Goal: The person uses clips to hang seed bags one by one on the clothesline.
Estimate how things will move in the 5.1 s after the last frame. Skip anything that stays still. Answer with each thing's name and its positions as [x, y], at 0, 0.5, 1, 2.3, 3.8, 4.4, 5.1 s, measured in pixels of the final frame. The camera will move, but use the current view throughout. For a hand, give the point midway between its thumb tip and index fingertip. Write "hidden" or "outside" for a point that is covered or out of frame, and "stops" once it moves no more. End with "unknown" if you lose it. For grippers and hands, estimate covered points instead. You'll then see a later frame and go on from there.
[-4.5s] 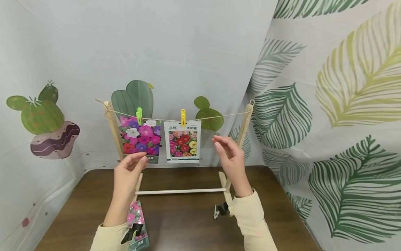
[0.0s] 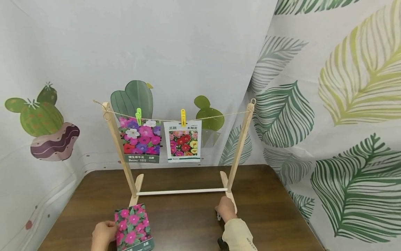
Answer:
pink flower seed packet: [134, 229] [139, 223] [144, 217] [158, 191] [189, 164] [202, 156] [214, 147]
pale gray clothespin: [219, 215] hidden hidden [220, 175] [229, 149] [233, 134] [235, 120]
left hand: [117, 228] [123, 217] [128, 208] [144, 182] [176, 155] [189, 148] [201, 139]
right hand: [219, 209] [223, 204] [220, 200] [221, 173] [231, 146] [234, 134] [236, 120]

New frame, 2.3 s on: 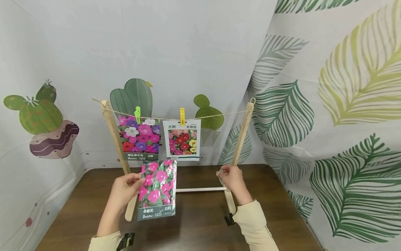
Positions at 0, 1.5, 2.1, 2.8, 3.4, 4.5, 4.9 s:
pink flower seed packet: [157, 190] [188, 163] [201, 155] [214, 146] [220, 145] stops
pale gray clothespin: [219, 174] [228, 148] [232, 134] [235, 119] [231, 106] [226, 111] [225, 114]
left hand: [143, 180] [175, 153] [188, 147] [200, 138] [206, 136] stops
right hand: [220, 172] [230, 145] [233, 133] [236, 119] [232, 105] [227, 107] [227, 110]

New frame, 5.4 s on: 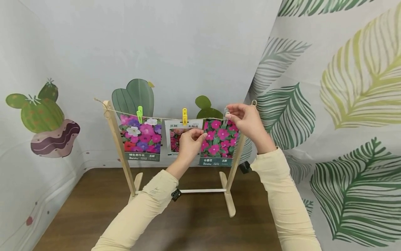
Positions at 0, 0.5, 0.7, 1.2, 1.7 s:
left hand: [207, 134] [206, 137] [206, 138] [192, 151] unknown
right hand: [227, 112] [227, 112] [227, 112] [249, 116] unknown

